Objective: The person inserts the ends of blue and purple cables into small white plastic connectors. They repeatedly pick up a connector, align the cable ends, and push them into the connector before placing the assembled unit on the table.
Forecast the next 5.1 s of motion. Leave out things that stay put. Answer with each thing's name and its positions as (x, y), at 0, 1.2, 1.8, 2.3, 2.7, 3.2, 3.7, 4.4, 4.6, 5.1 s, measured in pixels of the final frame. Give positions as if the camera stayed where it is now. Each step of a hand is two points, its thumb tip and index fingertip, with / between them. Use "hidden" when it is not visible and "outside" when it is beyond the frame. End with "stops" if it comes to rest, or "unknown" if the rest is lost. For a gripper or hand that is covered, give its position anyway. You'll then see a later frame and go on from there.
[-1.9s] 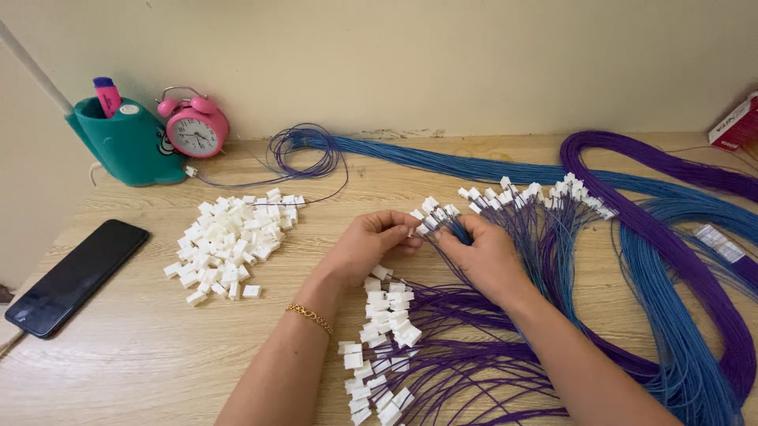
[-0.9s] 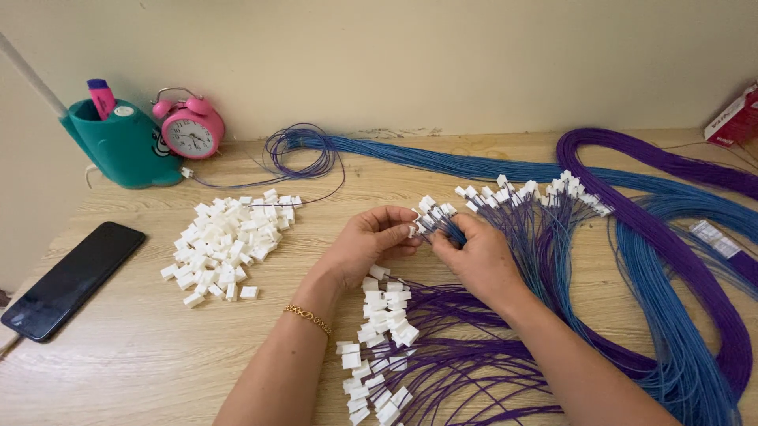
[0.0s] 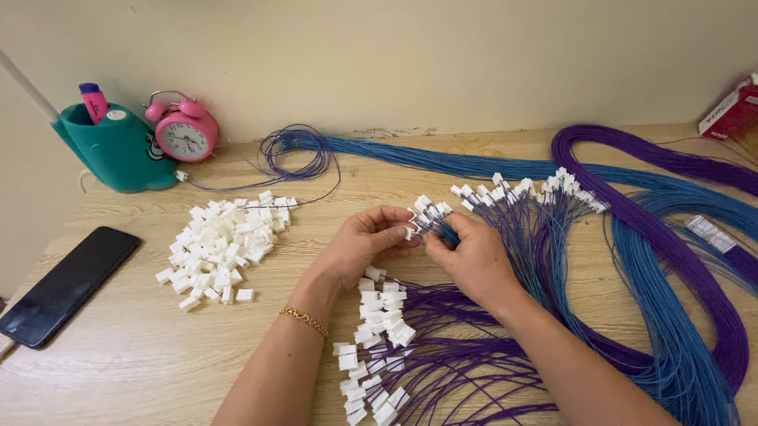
bunch of wired white connectors: (430, 213) (430, 212) (427, 211) (428, 210) (451, 196) stops
small bundle of blue cables: (448, 233) (447, 232) (443, 225) (434, 225) (459, 211) (447, 221) (457, 219) (452, 220) (460, 214) (470, 212)
left hand: (408, 231)/(411, 216) (410, 234)/(408, 217) (408, 233)/(407, 217) (391, 244)/(396, 234) (404, 272)/(401, 264) (414, 275)/(399, 266) (419, 260)/(415, 252) (435, 220)/(435, 214) (437, 221)/(436, 216) (428, 225)/(431, 217)
right hand: (430, 234)/(439, 240) (429, 233)/(444, 243) (430, 225)/(440, 236) (419, 241)/(420, 246) (449, 215)/(450, 225) (442, 230)/(442, 233) (450, 225)/(449, 227) (443, 226)/(443, 228) (447, 220)/(450, 227) (454, 212)/(455, 218)

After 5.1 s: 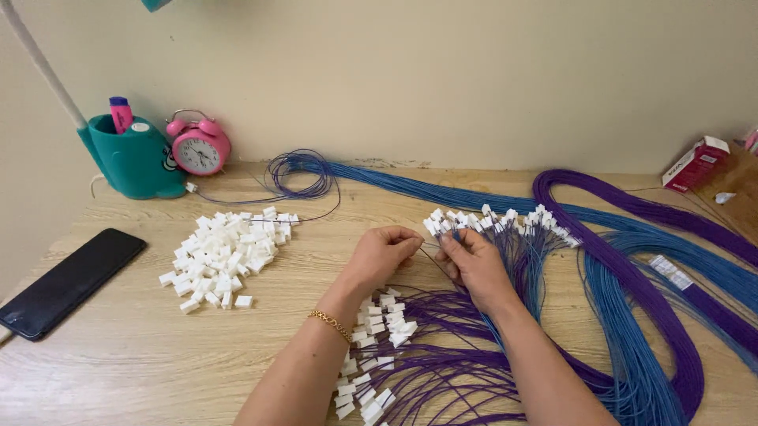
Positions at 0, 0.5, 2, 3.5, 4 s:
small bundle of blue cables: (455, 237) (453, 243) (452, 247) (448, 253) (439, 245)
right hand: (441, 236)/(441, 241) (436, 246)/(440, 247) stops

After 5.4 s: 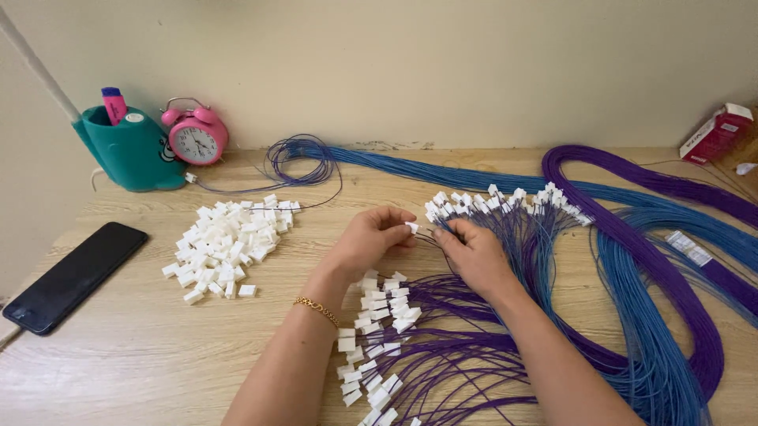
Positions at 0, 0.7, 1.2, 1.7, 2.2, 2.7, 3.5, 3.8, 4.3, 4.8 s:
small bundle of blue cables: (450, 230) (451, 232) (451, 235) (448, 238) (426, 250) (436, 270) (451, 244) (446, 229) (451, 237) (450, 227)
left hand: (408, 231)/(412, 220) (409, 233)/(412, 222) (414, 236)/(417, 225) (418, 243)/(419, 232) (410, 234)/(406, 220) (415, 229)/(416, 230) stops
right hand: (440, 229)/(439, 238) (440, 235)/(440, 242) (437, 233)/(440, 240) (431, 237)/(437, 240) (416, 257)/(410, 253) (422, 294)/(418, 279) (435, 251)/(433, 249) (442, 233)/(435, 237) (437, 240)/(436, 240) (439, 231)/(438, 231)

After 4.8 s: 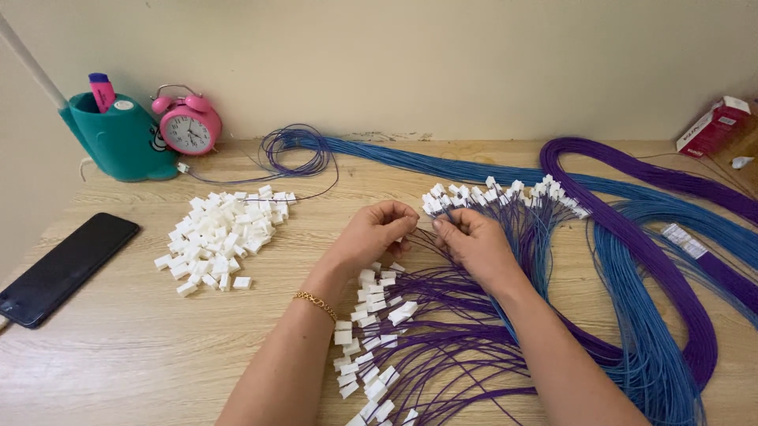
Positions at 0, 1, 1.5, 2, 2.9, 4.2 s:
small bundle of blue cables: (448, 219) (442, 220) (464, 210) (462, 214) (464, 224) (455, 225)
right hand: (437, 223)/(436, 223) (432, 227)/(432, 231) (455, 213)/(455, 216) (450, 218)/(448, 222) (443, 229)/(447, 227) (437, 232)/(441, 228)

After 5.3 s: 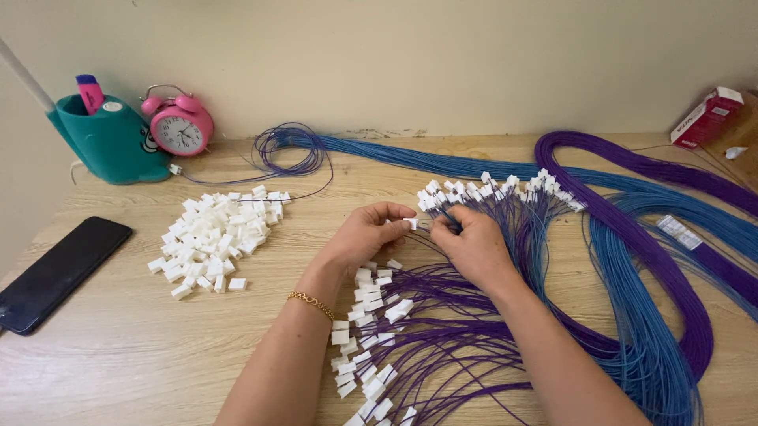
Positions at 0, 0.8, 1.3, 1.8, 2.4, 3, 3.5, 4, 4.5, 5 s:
small white connector with purple cable: (411, 222) (411, 225) (410, 225) (408, 220) (403, 201) stops
small bundle of blue cables: (451, 221) (448, 224) (445, 223) (442, 215) (432, 199) stops
left hand: (408, 230)/(410, 220) (408, 230)/(409, 220) (408, 229)/(409, 220) (405, 223)/(406, 216) (400, 204)/(403, 196) stops
right hand: (435, 230)/(437, 230) (431, 231)/(435, 231) (430, 232)/(434, 233) (427, 219)/(433, 220) (418, 201)/(421, 208) (419, 202)/(422, 208) stops

